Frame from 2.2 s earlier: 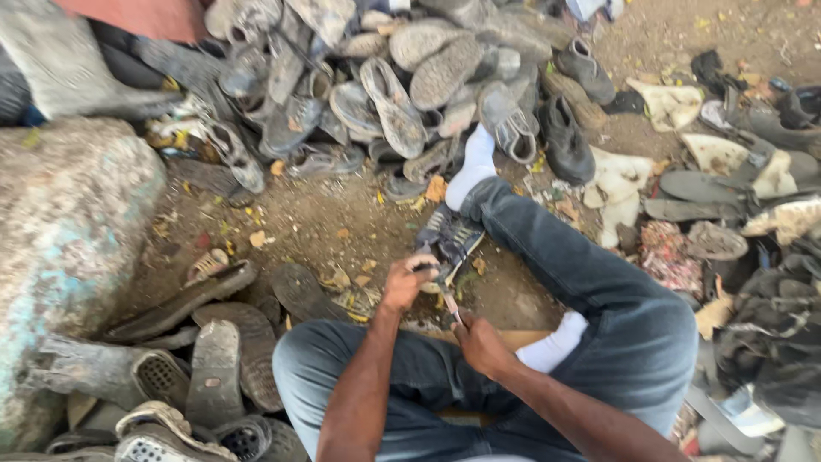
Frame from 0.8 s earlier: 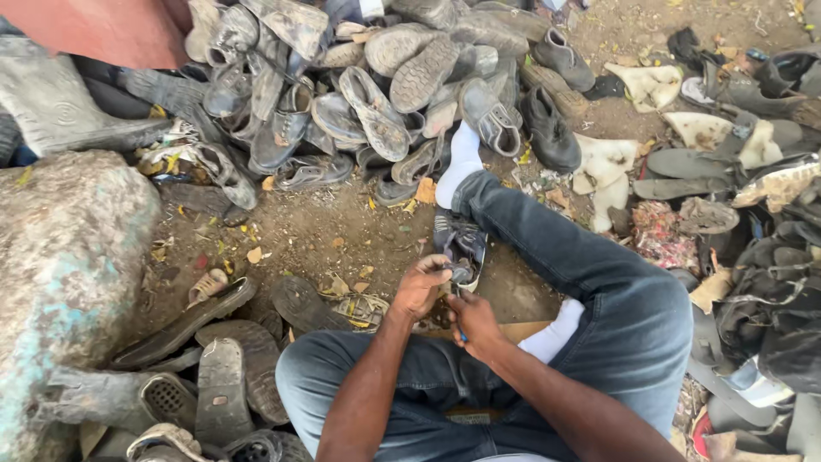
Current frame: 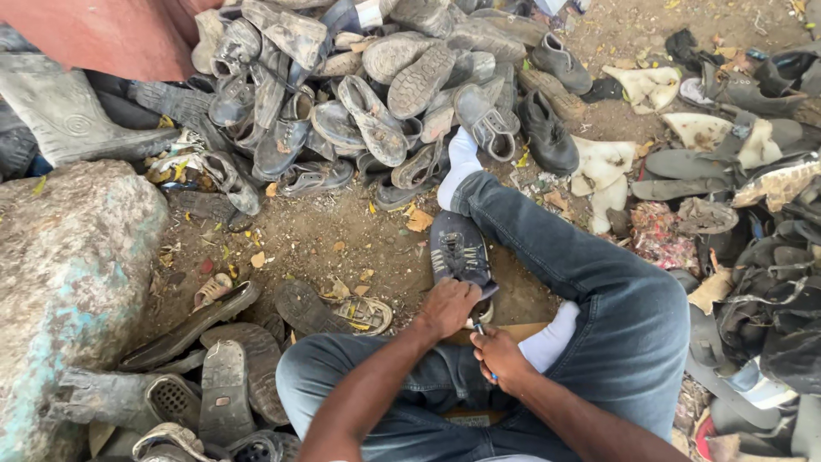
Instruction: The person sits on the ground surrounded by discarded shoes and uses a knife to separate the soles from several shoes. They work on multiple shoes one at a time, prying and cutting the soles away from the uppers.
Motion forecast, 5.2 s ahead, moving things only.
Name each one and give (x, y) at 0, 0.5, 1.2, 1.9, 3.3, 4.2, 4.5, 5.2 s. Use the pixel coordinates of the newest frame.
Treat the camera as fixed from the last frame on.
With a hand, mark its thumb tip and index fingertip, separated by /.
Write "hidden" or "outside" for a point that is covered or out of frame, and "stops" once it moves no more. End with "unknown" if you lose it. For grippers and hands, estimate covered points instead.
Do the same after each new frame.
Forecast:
knife with blue handle: (478, 329) (470, 290) (463, 268) (459, 285) (463, 292) (466, 288) (465, 299) (445, 288)
navy sneaker with white-edged sole: (460, 261) (393, 264) (391, 264) (391, 265) (396, 267) (421, 285) stops
left hand: (471, 301)/(474, 294) (451, 248)/(444, 239) (440, 236)/(439, 230) (419, 231)/(418, 231) (432, 269)/(435, 268) (449, 256)/(449, 253) (444, 254)/(443, 250) (428, 245)/(427, 240)
right hand: (473, 335)/(473, 340) (472, 302)/(475, 307) (462, 277)/(462, 267) (454, 295)/(453, 286) (464, 307)/(463, 309) (462, 299)/(467, 291) (459, 303)/(462, 296) (444, 307)/(442, 299)

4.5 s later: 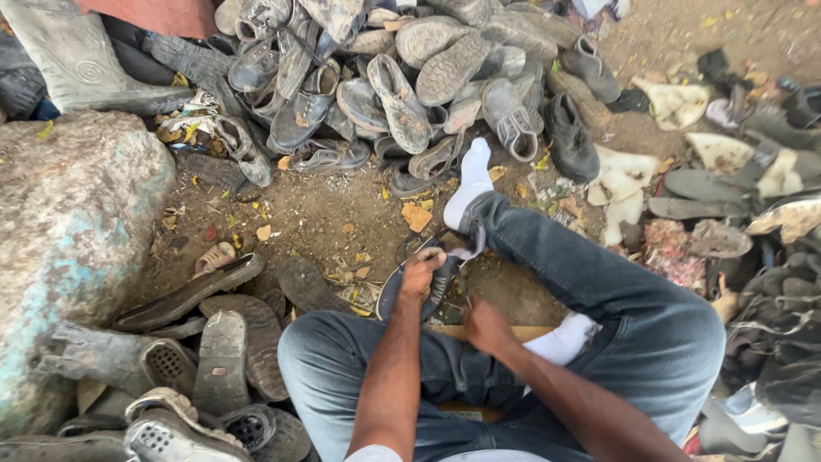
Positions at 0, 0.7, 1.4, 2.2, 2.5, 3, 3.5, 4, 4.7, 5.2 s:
knife with blue handle: (466, 295) (446, 282) (445, 319) (481, 278) (462, 269) (452, 268) (455, 300) (463, 326) (456, 312) (457, 335)
navy sneaker with white-edged sole: (421, 276) (418, 275) (416, 273) (437, 267) (436, 272) (433, 267) (442, 263) (445, 269) (447, 266) (451, 266)
left hand: (450, 247)/(450, 244) (435, 238)/(435, 233) (437, 241)/(431, 233) (456, 237)/(446, 261) (447, 240)/(439, 264) (435, 235)/(433, 258) (413, 231)/(424, 254) (400, 231)/(417, 242) (393, 232)/(408, 236) (394, 235)/(409, 232)
right hand: (459, 298)/(463, 291) (444, 301)/(442, 292) (449, 334)/(451, 331) (484, 293)/(486, 285) (456, 280)/(462, 273) (465, 293)/(465, 288) (460, 314)/(458, 301) (464, 338)/(466, 326) (454, 327)/(455, 330) (453, 348)/(453, 330)

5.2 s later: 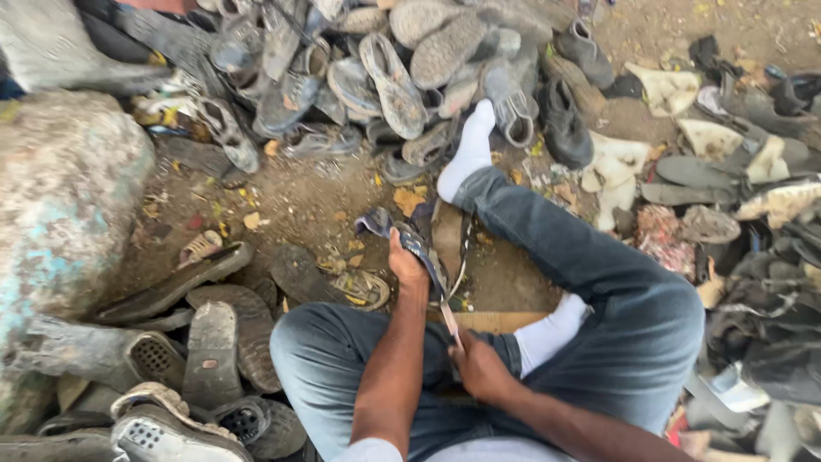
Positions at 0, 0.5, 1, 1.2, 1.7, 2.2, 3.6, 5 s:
knife with blue handle: (450, 322) (450, 320) (443, 318) (445, 317) (472, 313) (487, 314) (434, 294) (442, 244)
navy sneaker with white-edged sole: (444, 254) (451, 257) (448, 251) (443, 252) (461, 252) (475, 253) (459, 252) (457, 255)
navy fabric sneaker upper: hidden hidden hidden hidden hidden hidden (417, 236) (420, 262)
left hand: (387, 223)/(402, 220) (394, 225)/(414, 221) (417, 219)/(428, 228) (449, 278)/(416, 257) (471, 262)/(453, 270) (484, 259)/(487, 261) (386, 251)/(383, 235) (431, 225)/(424, 226)
right hand: (447, 336)/(447, 317) (445, 336)/(446, 335) (446, 342)/(451, 317) (446, 338)/(450, 321) (475, 328)/(474, 336) (478, 325)/(485, 318) (452, 320)/(453, 299) (449, 265)/(452, 253)

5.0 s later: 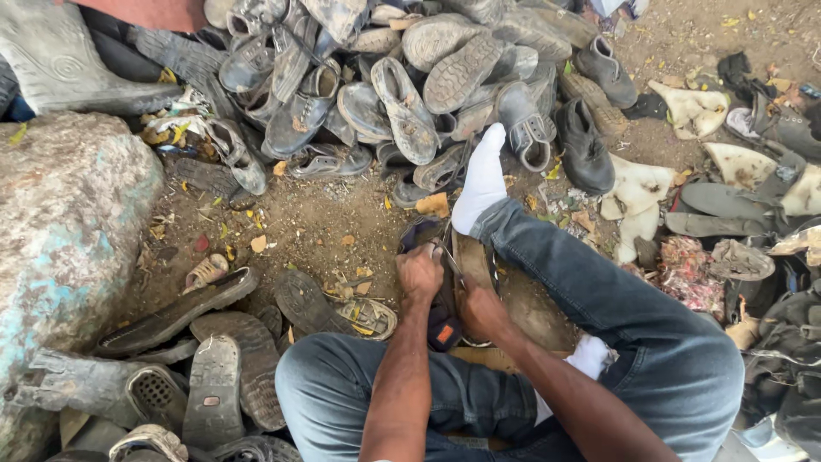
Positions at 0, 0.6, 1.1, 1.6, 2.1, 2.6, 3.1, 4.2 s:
knife with blue handle: (453, 266) (445, 263) (455, 293) (463, 317) (449, 288) (447, 289) (464, 315) (521, 340)
navy fabric sneaker upper: (430, 285) (428, 287) (426, 289) (423, 289) (412, 289) (410, 298) (411, 315) (365, 323)
left hand: (442, 246)/(434, 247) (435, 242)/(426, 242) (432, 244)/(422, 242) (428, 247)/(418, 243) (412, 247)/(403, 251) (429, 314)/(406, 281) (424, 328)/(422, 328) (419, 325)/(403, 305)
right hand: (459, 288)/(463, 276) (457, 287)/(457, 266) (460, 309)/(463, 293) (474, 329)/(474, 318) (462, 302)/(462, 293) (454, 298)/(453, 289) (486, 331)/(481, 318) (536, 353)/(529, 332)

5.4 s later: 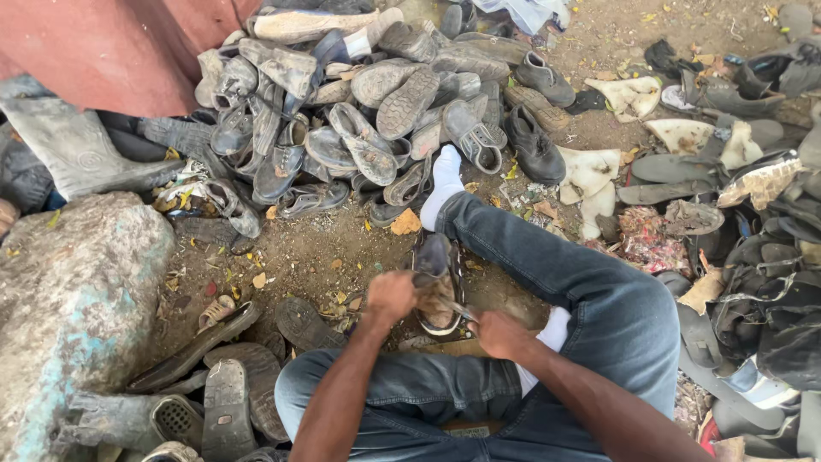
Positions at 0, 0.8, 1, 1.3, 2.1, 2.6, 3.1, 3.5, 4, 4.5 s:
knife with blue handle: (460, 311) (442, 308) (462, 315) (463, 302) (460, 282) (453, 295) (463, 269) (467, 272) (464, 266) (470, 275)
navy fabric sneaker upper: (430, 261) (721, 165) hidden hidden hidden hidden hidden hidden hidden hidden
small dusty grey slip-on shoe: (363, 144) (363, 144) (363, 144) (363, 144) (363, 144) (369, 151) (411, 287) (433, 256) (439, 254) (440, 253)
left hand: (416, 292)/(409, 285) (740, 252)/(767, 202) (510, 229)/(505, 234) (422, 262)/(416, 277) (238, 353)/(227, 335) (357, 154)/(352, 138) (416, 306)/(408, 304) (452, 270)/(439, 268) (449, 268)/(441, 272) (445, 269)/(445, 271)
right hand: (470, 325)/(486, 334) (458, 328)/(459, 314) (461, 325)/(462, 311) (473, 316)/(472, 300) (478, 307)/(477, 286) (468, 315)/(468, 297) (473, 291)/(475, 273) (480, 296)/(480, 274) (473, 279)/(473, 268) (484, 292)/(480, 276)

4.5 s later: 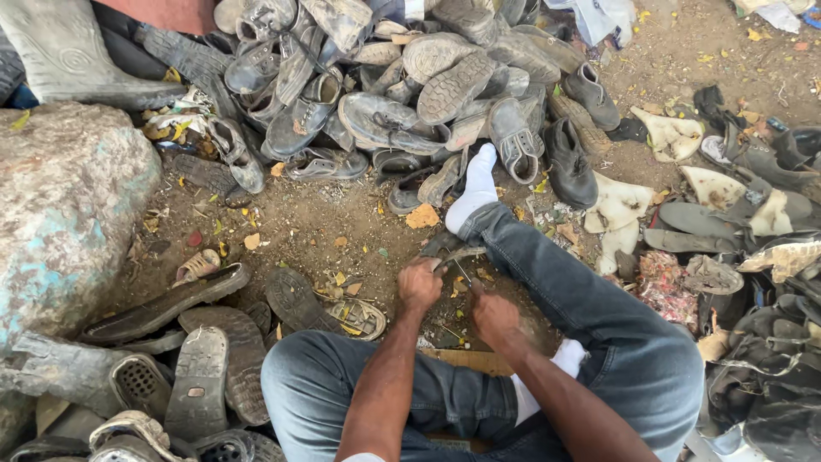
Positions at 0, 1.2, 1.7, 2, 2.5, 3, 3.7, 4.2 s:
knife with blue handle: (466, 277) (446, 287) (439, 291) (441, 308) (453, 317) stops
small dusty grey slip-on shoe: (446, 252) (444, 251) (442, 252) (444, 261) (448, 283) (458, 282) (472, 276) (473, 280)
left hand: (443, 267)/(442, 269) (437, 258)/(433, 251) (437, 254)/(432, 251) (443, 255)/(438, 251) (450, 257)/(448, 258) (451, 254)/(457, 252) (471, 246)/(474, 250) (450, 288)/(465, 286)
right hand: (477, 297)/(475, 281) (443, 297)/(443, 305) (434, 307)/(436, 309) (438, 320)/(438, 322) (447, 336)/(448, 332) (449, 338)/(453, 344) (452, 325)/(446, 327) (446, 328)/(445, 327)

